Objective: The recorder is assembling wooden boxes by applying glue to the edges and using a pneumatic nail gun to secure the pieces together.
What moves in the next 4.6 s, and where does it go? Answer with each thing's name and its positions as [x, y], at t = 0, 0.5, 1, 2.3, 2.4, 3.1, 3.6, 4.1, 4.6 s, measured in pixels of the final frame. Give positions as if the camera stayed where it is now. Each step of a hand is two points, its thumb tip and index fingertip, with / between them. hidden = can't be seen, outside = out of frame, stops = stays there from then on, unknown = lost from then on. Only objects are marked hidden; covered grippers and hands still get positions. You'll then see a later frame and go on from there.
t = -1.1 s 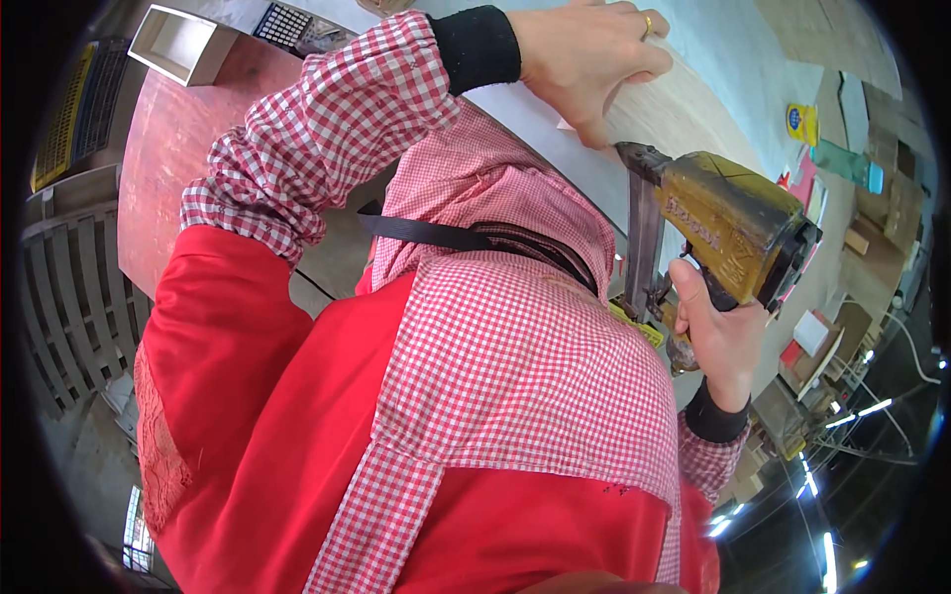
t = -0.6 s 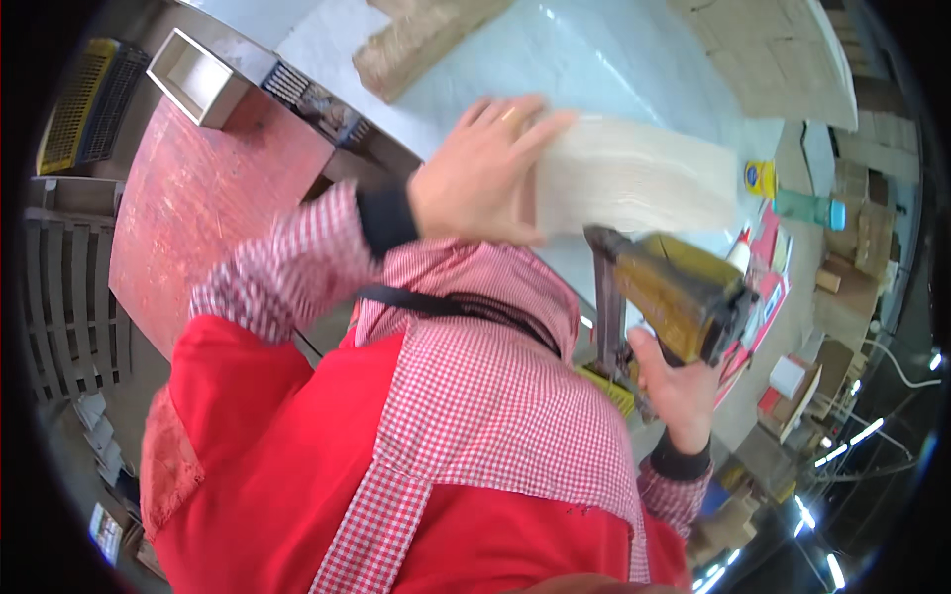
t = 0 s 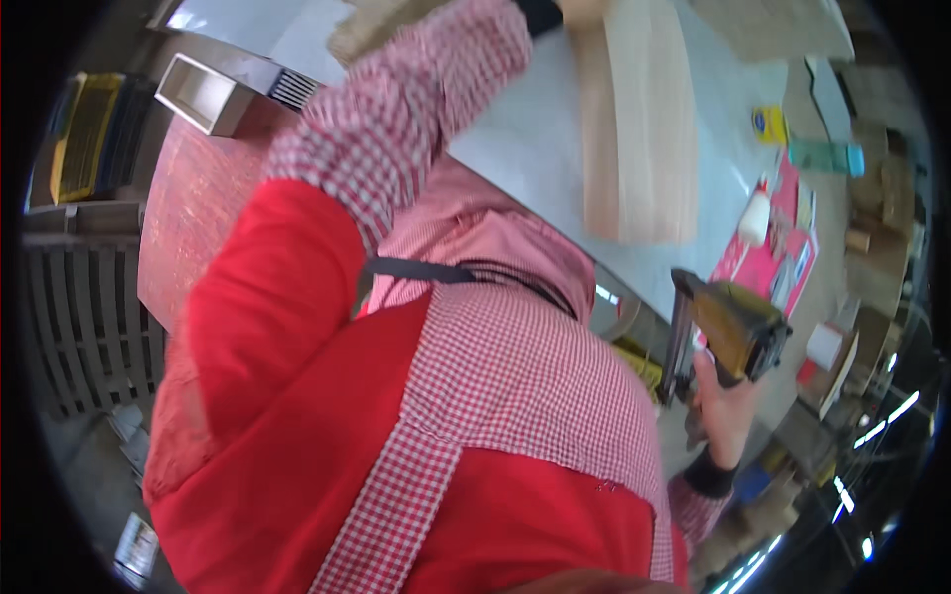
yellow pneumatic nail gun: [728, 327] [711, 310] [724, 299] [770, 320] [765, 324] [755, 323] [742, 312] [760, 313] [696, 279]
long pale wooden box: [639, 119] [636, 151] [638, 157] [631, 170] [642, 173] [650, 177] [672, 185] [645, 171] [646, 167]
left hand: outside outside outside [513, 176]/[510, 118] [537, 183]/[576, 115] [549, 180]/[582, 125] [594, 208]/[641, 144] [553, 218]/[597, 82] [580, 206]/[595, 90]
right hand: [703, 353]/[720, 342] [680, 335]/[697, 318] [698, 322]/[707, 312] [742, 332]/[746, 333] [741, 335]/[745, 334] [730, 336]/[734, 334] [711, 328]/[714, 327] [721, 330]/[727, 323] [652, 318]/[670, 297]

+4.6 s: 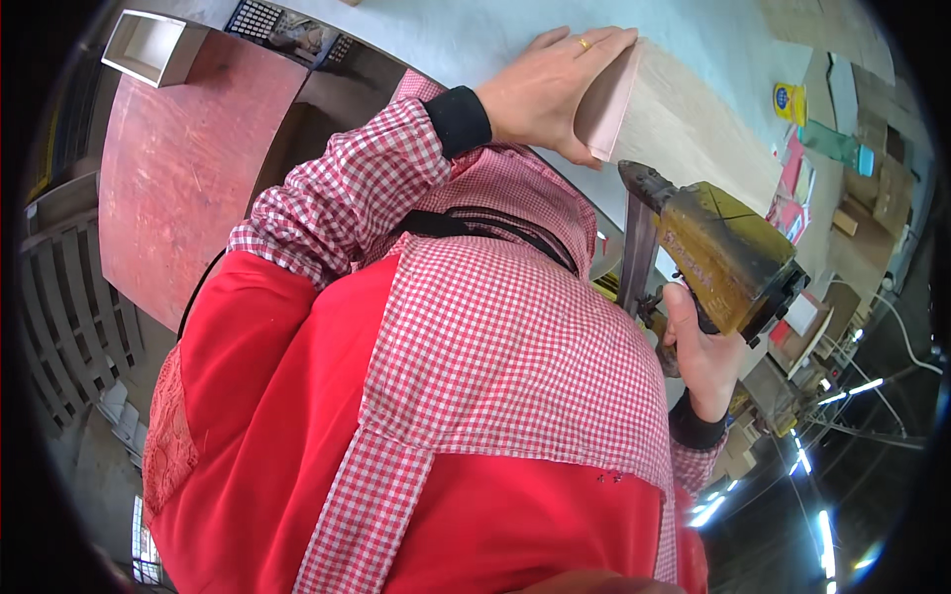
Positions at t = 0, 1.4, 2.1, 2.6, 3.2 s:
yellow pneumatic nail gun: [715, 255] [748, 180] [773, 187] [771, 277] [736, 251]
long pale wooden box: [684, 131] hidden [648, 112] [701, 129] [613, 37]
right hand: [668, 290]/[684, 267] [705, 216]/[715, 208] [741, 215]/[751, 208] [744, 294]/[774, 291] [716, 268]/[739, 272]

